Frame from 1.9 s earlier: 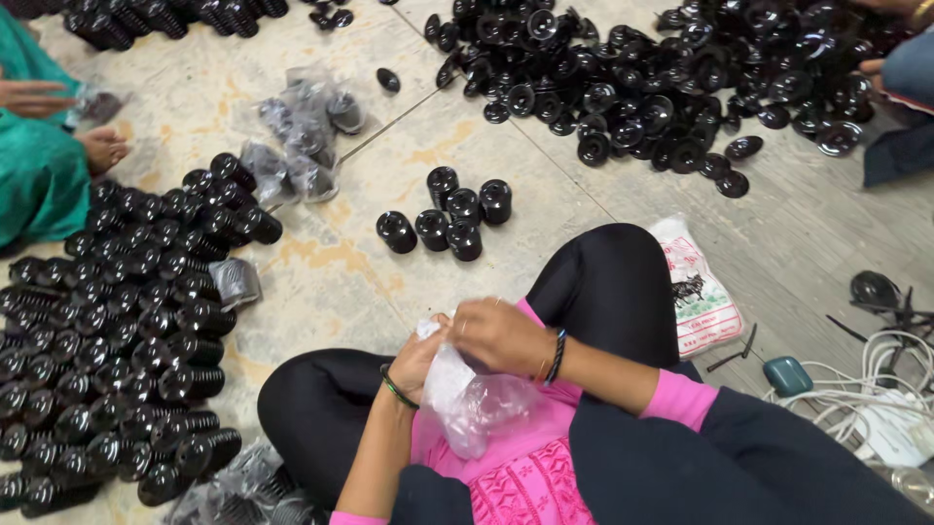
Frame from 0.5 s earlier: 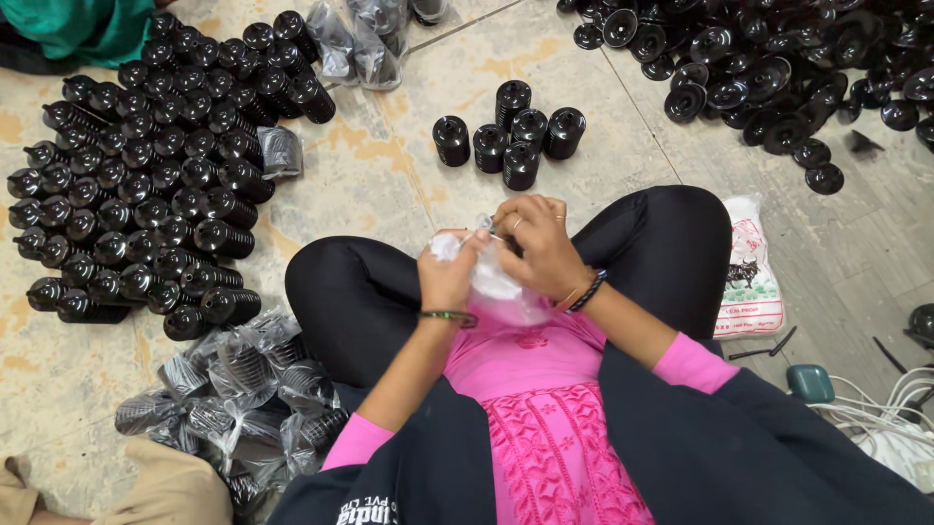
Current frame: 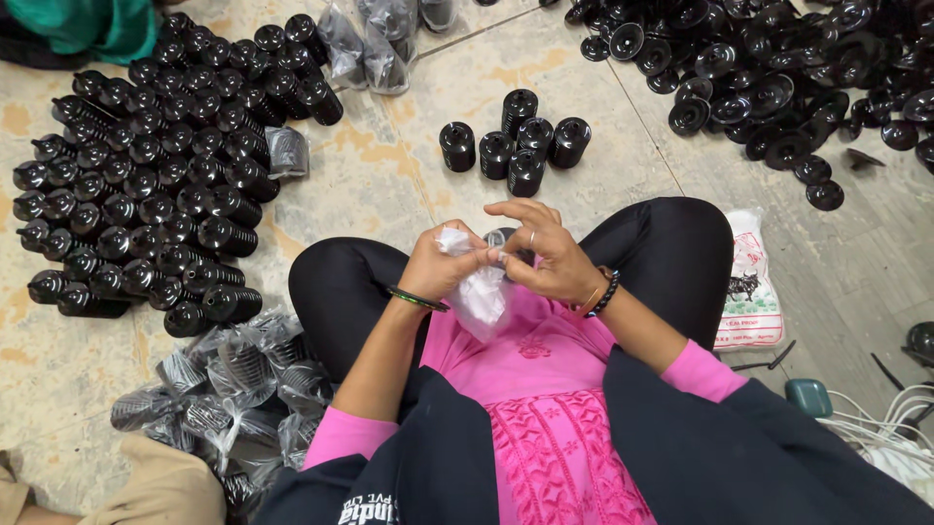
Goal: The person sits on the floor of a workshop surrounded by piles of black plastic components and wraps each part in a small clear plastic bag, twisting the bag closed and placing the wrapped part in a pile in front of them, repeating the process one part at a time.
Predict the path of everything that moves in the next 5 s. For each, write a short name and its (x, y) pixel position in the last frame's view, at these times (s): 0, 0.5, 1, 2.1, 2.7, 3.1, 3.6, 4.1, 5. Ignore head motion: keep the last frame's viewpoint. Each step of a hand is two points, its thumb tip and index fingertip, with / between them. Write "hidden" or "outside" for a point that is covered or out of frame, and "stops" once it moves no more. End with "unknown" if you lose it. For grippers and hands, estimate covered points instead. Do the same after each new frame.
black plastic part stack in clear bag: (501, 244) (507, 254) (509, 276) (491, 231) (512, 272) (511, 284) (501, 309) (516, 277) (291, 475)
bunch of clear plastic bags: (476, 292) (477, 294) (399, 257) (385, 279) (485, 305) (480, 305) (457, 322) (481, 318) (259, 457)
left hand: (493, 252)/(480, 249) (490, 258)/(478, 255) (488, 275)/(497, 257) (461, 245)/(462, 238) (500, 260)/(510, 265) (501, 264)/(502, 260) (490, 285)/(490, 286) (504, 272)/(509, 273) (281, 427)/(272, 426)
right hand: (509, 264)/(512, 258) (512, 271)/(517, 266) (510, 249)/(513, 250) (522, 233)/(530, 234) (517, 259)/(518, 252) (513, 272)/(503, 258) (506, 298)/(504, 291) (517, 276)/(517, 268) (478, 165)/(484, 131)

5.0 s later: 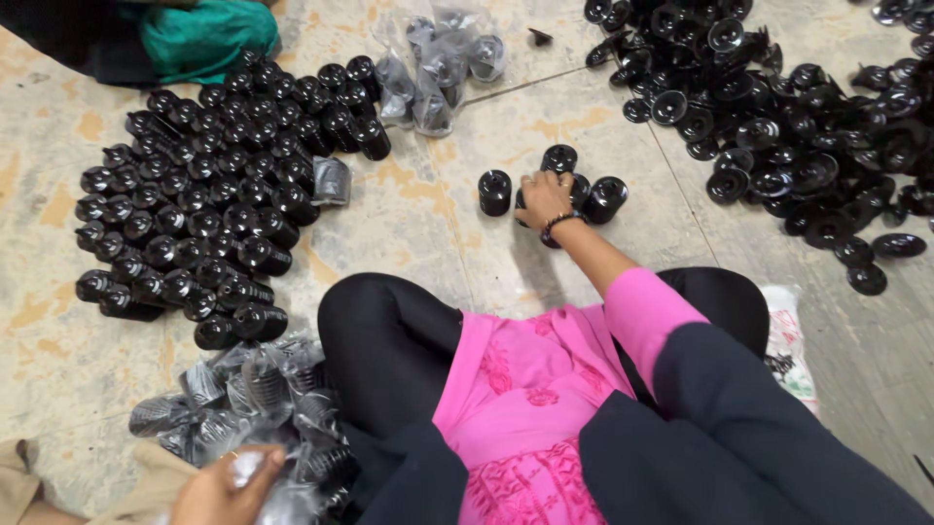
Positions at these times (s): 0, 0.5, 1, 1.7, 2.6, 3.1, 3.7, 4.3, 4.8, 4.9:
bunch of clear plastic bags: (260, 481) (476, 295) (504, 305) (461, 389) (510, 309) (501, 305) (512, 334) (536, 361) (523, 343) (528, 337)
black plastic part stack: (527, 206) (523, 260) (525, 256) (525, 256) (532, 278) (530, 299) (531, 305) hidden hidden hidden
single clear plastic bag: hidden hidden hidden (526, 361) (544, 281) (528, 307) (536, 327) (554, 312) (540, 310) (535, 306)
left hand: (286, 452)/(276, 450) (457, 238)/(471, 238) (507, 273)/(506, 269) (469, 343)/(477, 355) (507, 279)/(502, 283) (510, 251)/(516, 256) (510, 279)/(517, 291) (548, 317)/(542, 309) (534, 310)/(525, 309) (533, 302)/(523, 305)
right hand: (510, 209)/(519, 177) (508, 254)/(511, 226) (535, 274)/(524, 270) (548, 315)/(545, 326) (522, 270)/(522, 264) (542, 258)/(537, 262) (554, 326)/(552, 320) (544, 325)/(538, 292) (542, 311)/(542, 310) (541, 310)/(546, 305)

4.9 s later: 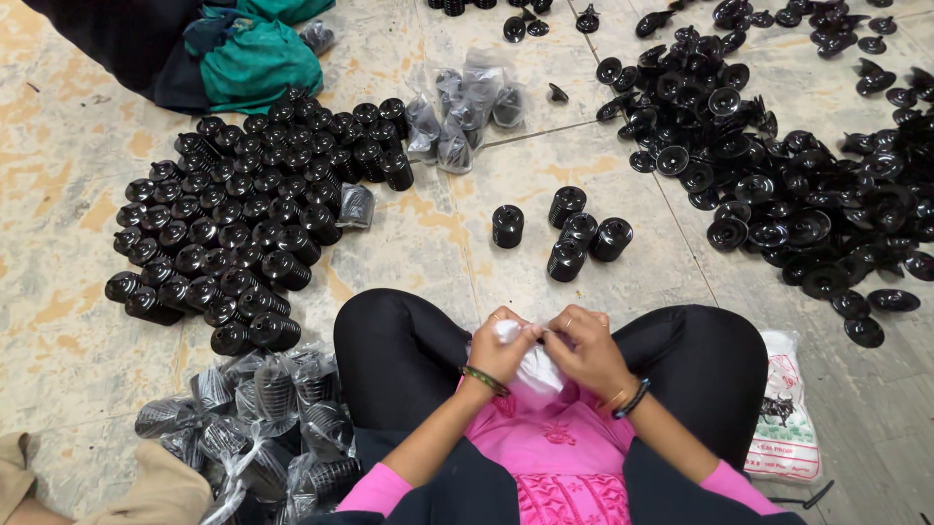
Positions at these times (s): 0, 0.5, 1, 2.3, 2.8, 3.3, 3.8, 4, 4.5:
bunch of clear plastic bags: (531, 365) (529, 381) (531, 373) (469, 321) (506, 385) (529, 380) (528, 374) (487, 362) (310, 459)
black plastic part stack: hidden hidden (555, 328) (526, 311) (535, 334) (537, 324) (539, 324) (509, 322) hidden
single clear plastic bag: (540, 334) (543, 346) (545, 322) (529, 319) (530, 334) (537, 329) (539, 328) (511, 327) hidden
left hand: (538, 331)/(528, 333) (541, 344)/(531, 341) (523, 315)/(519, 319) (529, 331)/(523, 326) (525, 337)/(515, 336) (539, 340)/(530, 338) (525, 321)/(515, 325) (492, 322)/(480, 320) (321, 424)/(322, 421)
right hand: (545, 337)/(551, 333) (547, 348)/(547, 351) (546, 333)/(545, 306) (536, 336)/(532, 321) (538, 354)/(536, 344) (548, 344)/(550, 339) (549, 330)/(559, 331) (535, 333)/(544, 337) (542, 266)/(567, 241)

